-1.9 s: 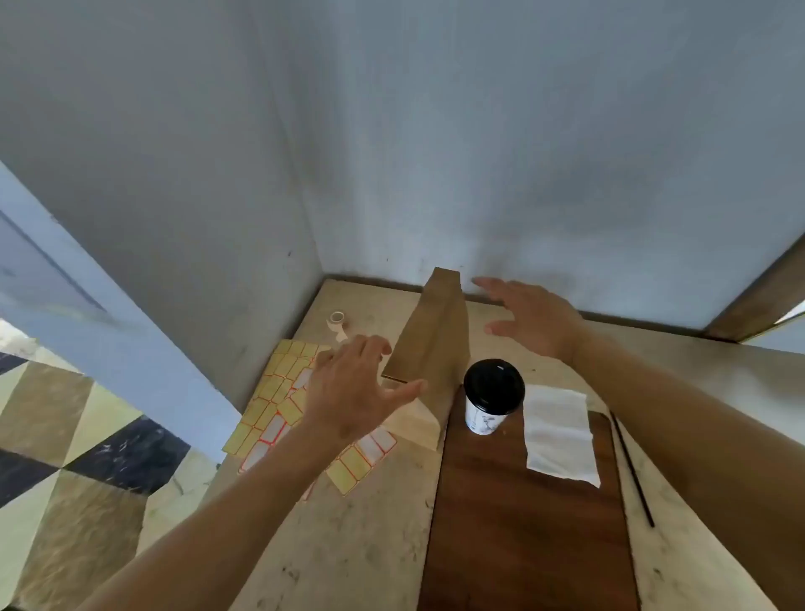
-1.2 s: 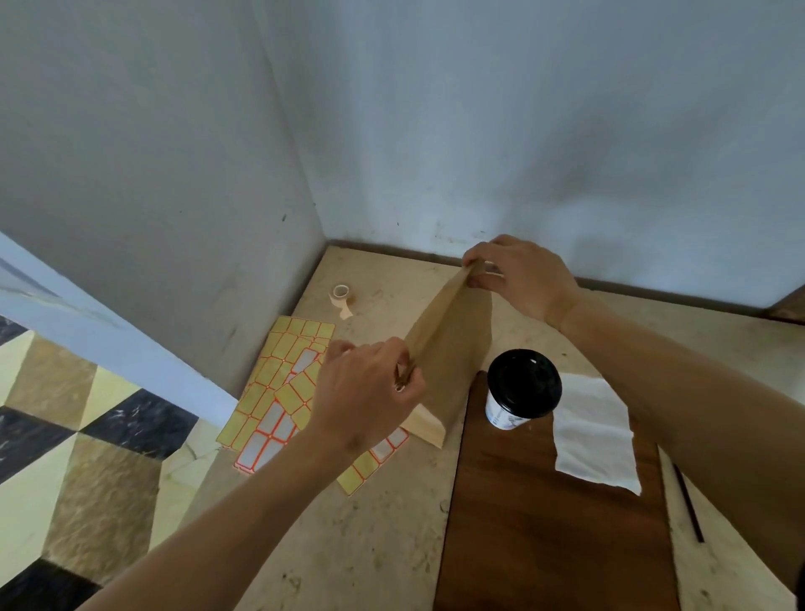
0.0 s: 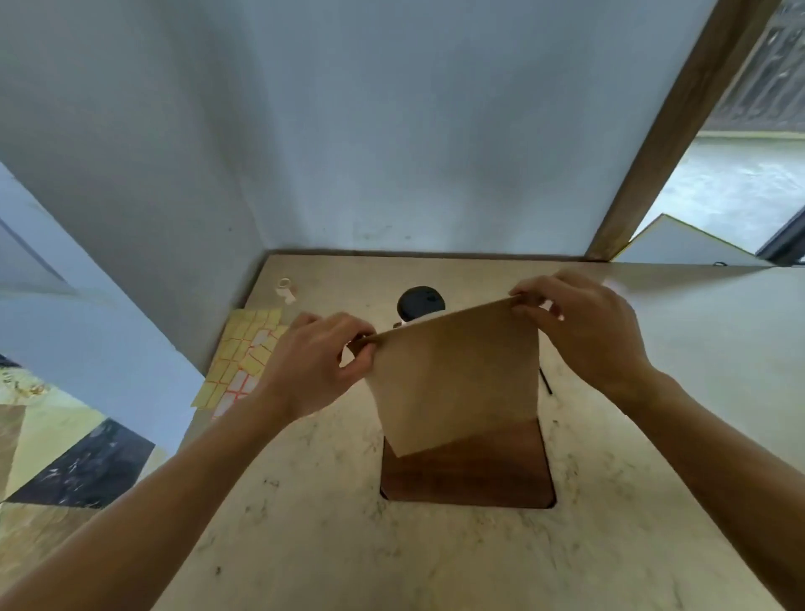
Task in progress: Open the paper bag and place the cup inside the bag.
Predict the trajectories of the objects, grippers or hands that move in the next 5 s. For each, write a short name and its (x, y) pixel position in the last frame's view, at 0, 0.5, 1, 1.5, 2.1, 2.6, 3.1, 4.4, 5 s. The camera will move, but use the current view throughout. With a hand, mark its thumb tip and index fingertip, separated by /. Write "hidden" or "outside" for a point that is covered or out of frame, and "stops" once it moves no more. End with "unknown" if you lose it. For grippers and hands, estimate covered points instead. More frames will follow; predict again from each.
brown paper bag: (458, 375) (466, 467) (463, 468) (460, 465) (461, 467) (463, 478) (472, 457) (453, 420) (444, 415)
left hand: (374, 349)/(375, 343) (393, 425)/(397, 412) (414, 430)/(412, 397) (419, 433)/(422, 386) (423, 456)/(413, 452) (442, 454)/(436, 445) (439, 495)/(443, 442) (425, 477)/(439, 376) (411, 464)/(433, 373)
right hand: (524, 315)/(517, 301) (542, 447)/(534, 428) (522, 441)/(524, 399) (497, 445)/(497, 398) (511, 461)/(534, 465) (481, 458)/(475, 448) (485, 512)/(465, 440) (494, 461)/(453, 374) (438, 363)/(425, 335)

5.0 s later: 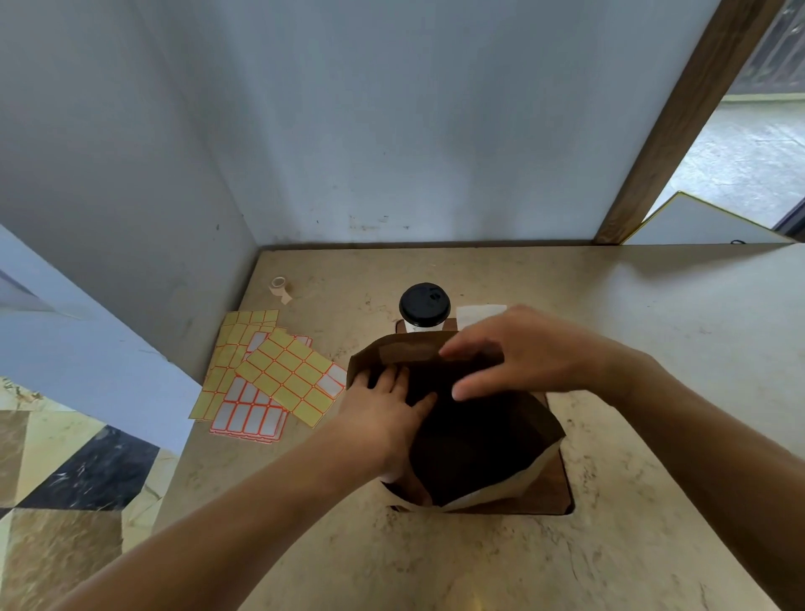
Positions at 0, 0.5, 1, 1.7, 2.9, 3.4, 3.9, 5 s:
brown paper bag: (455, 428) (472, 434) (471, 442) (466, 428) (455, 436) (456, 438) (456, 431) (444, 427)
white paper cup with black lid: (425, 310) (425, 310) (418, 316) (456, 269) (471, 430) (464, 445) hidden hidden
left hand: (421, 483)/(441, 382) (429, 491)/(447, 380) (425, 491)/(441, 378) (431, 496)/(445, 384) (402, 461)/(431, 376) (405, 469)/(421, 382) (402, 466)/(425, 368) (424, 491)/(442, 364)
right hand: (448, 382)/(432, 346) (427, 302)/(417, 256) (428, 341)/(400, 294) (455, 298)/(436, 217) (465, 459)/(445, 376) (435, 459)/(420, 382) (442, 483)/(424, 389) (419, 480)/(402, 407)

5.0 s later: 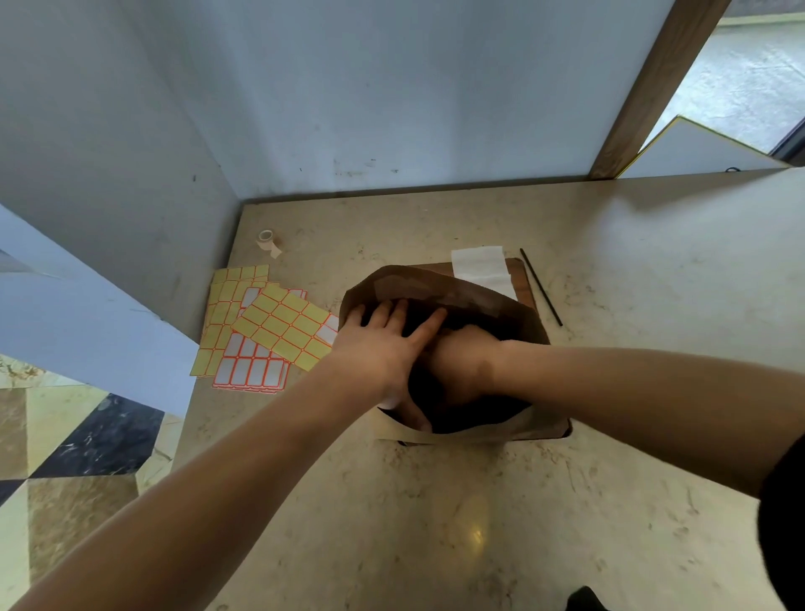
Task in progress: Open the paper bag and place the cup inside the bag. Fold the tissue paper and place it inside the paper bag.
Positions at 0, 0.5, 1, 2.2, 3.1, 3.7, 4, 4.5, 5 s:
white tissue paper: (482, 271) (482, 271) (482, 271) (484, 281) (475, 263) (473, 220) (477, 225) (474, 241) (475, 248)
left hand: (433, 420)/(444, 298) (427, 418)/(446, 304) (454, 317)/(468, 288) (467, 280)/(462, 274) (451, 260)/(449, 254) (434, 196)/(431, 194) (460, 183)/(448, 176) (452, 194)/(450, 200) (426, 197)/(430, 233)
right hand: (426, 411)/(404, 347) (499, 396)/(471, 333) (522, 293)/(513, 299) (501, 279)/(499, 271) (501, 251)/(501, 249) (507, 196)/(506, 184) (492, 191)/(483, 188) (482, 212)/(482, 215) (502, 207)/(492, 220)

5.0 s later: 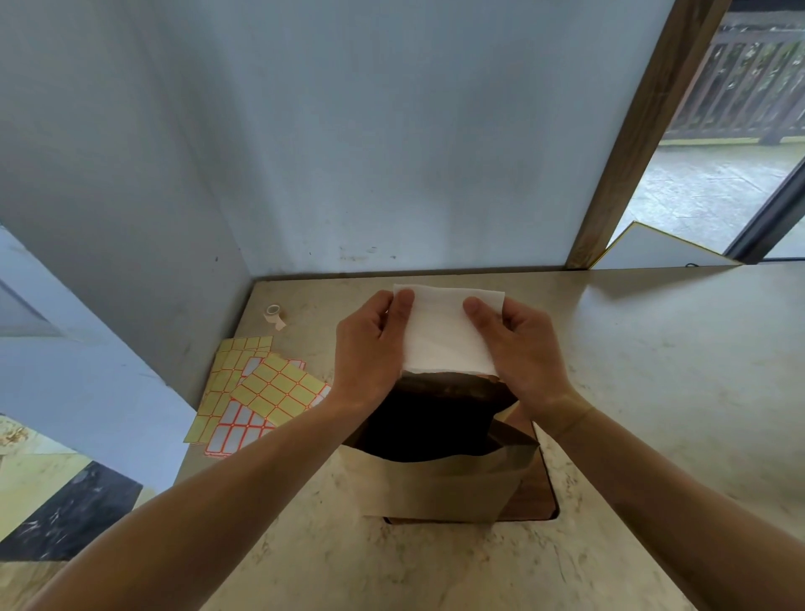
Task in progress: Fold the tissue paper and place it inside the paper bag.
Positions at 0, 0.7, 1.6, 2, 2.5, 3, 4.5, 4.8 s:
brown paper bag: (438, 451) (438, 451) (442, 463) (442, 446) (442, 445) (441, 443) (452, 440) (458, 439)
white tissue paper: (449, 330) (458, 358) (431, 427) (485, 449) (465, 472) (439, 478) (442, 458) (442, 458)
left hand: (408, 290)/(412, 317) (390, 316)/(394, 318) (393, 484)/(411, 376) (396, 492)/(423, 372) (402, 499)/(432, 383) (401, 499)/(424, 384) (422, 466)/(442, 381) (448, 457)/(471, 375)
right hand: (470, 299)/(463, 308) (452, 320)/(447, 323) (421, 396)/(421, 407) (470, 428)/(465, 427) (438, 426)/(445, 415) (427, 419)/(427, 417) (466, 401)/(451, 389) (519, 343)/(521, 341)

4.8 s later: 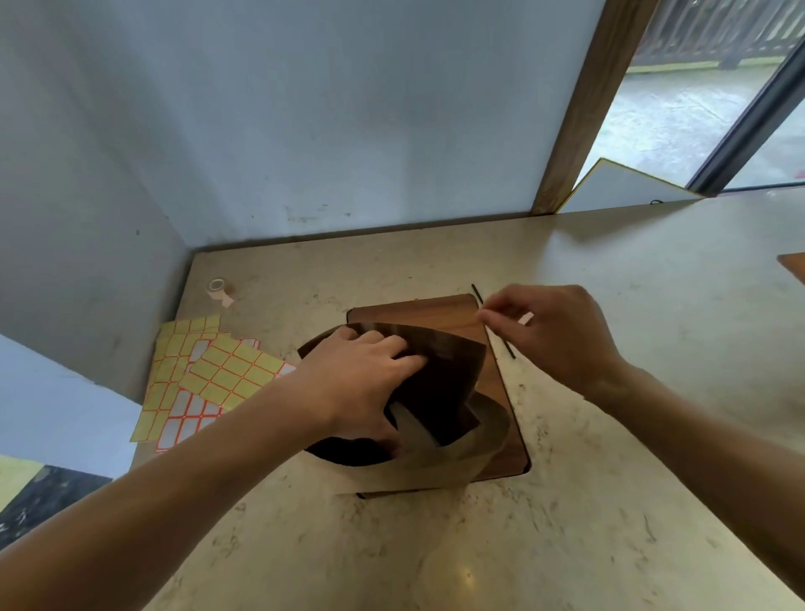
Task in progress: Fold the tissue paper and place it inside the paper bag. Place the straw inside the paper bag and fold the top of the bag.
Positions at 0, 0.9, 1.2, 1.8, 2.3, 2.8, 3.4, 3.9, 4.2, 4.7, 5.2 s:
brown paper bag: (425, 413) (417, 403) (415, 402) (417, 396) (414, 425) (406, 429) (408, 425) (400, 415) (401, 415) (401, 413) (403, 426)
black straw: (492, 317) (488, 311) (484, 313) (445, 264) (377, 318) (379, 345) hidden hidden hidden hidden (400, 446)
left hand: (412, 441)/(434, 347) (406, 472)/(429, 346) (404, 474)/(429, 351) (394, 463)/(419, 351) (386, 445)/(400, 366) (366, 445)/(390, 364) (362, 448)/(383, 384) (361, 461)/(369, 380) (360, 463)/(367, 381) (362, 467)/(373, 377) (370, 445)/(379, 373)
right hand: (483, 310)/(486, 307) (498, 336)/(507, 336) (511, 334)/(508, 336) (447, 291)/(452, 270) (385, 371)/(377, 310) (398, 395)/(395, 391) (395, 401)/(396, 396) (413, 439)/(404, 427) (411, 437)/(404, 425) (413, 431)/(409, 422) (406, 385)/(395, 357)

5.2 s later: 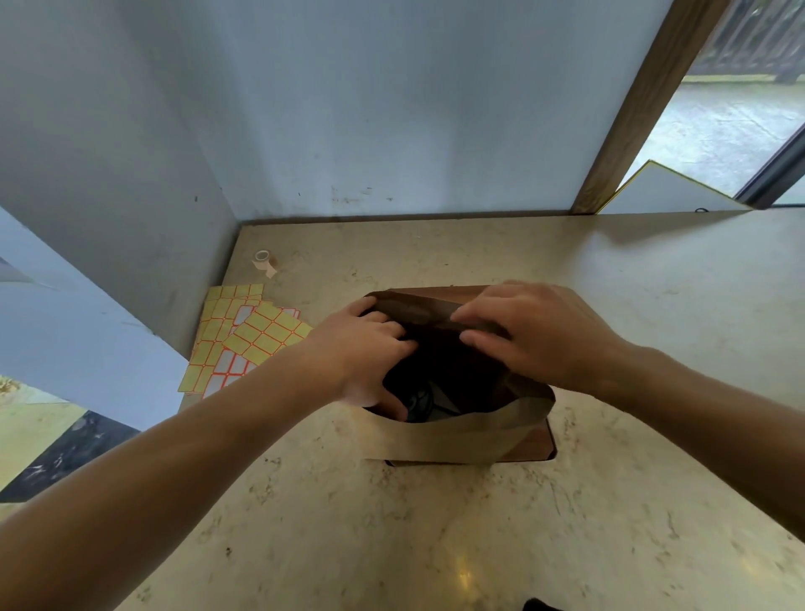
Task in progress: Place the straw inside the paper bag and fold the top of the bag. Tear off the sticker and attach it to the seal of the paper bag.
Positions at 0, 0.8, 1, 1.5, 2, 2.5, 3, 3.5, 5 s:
brown paper bag: (450, 388) (434, 402) (440, 408) (436, 408) (435, 420) (436, 421) (433, 414) (450, 386) (473, 380)
left hand: (416, 404)/(425, 341) (371, 420)/(357, 342) (376, 397)/(359, 361) (374, 361)/(383, 353) (400, 399)/(389, 381) (429, 387)/(416, 387) (363, 375)/(361, 373) (383, 354)/(383, 352) (309, 379)/(300, 348)
right hand: (463, 345)/(449, 321) (508, 401)/(499, 365) (510, 396)/(504, 362) (497, 370)/(476, 347) (470, 398)/(466, 381) (457, 396)/(455, 390) (502, 385)/(496, 378) (519, 353)/(511, 346) (321, 354)/(338, 335)

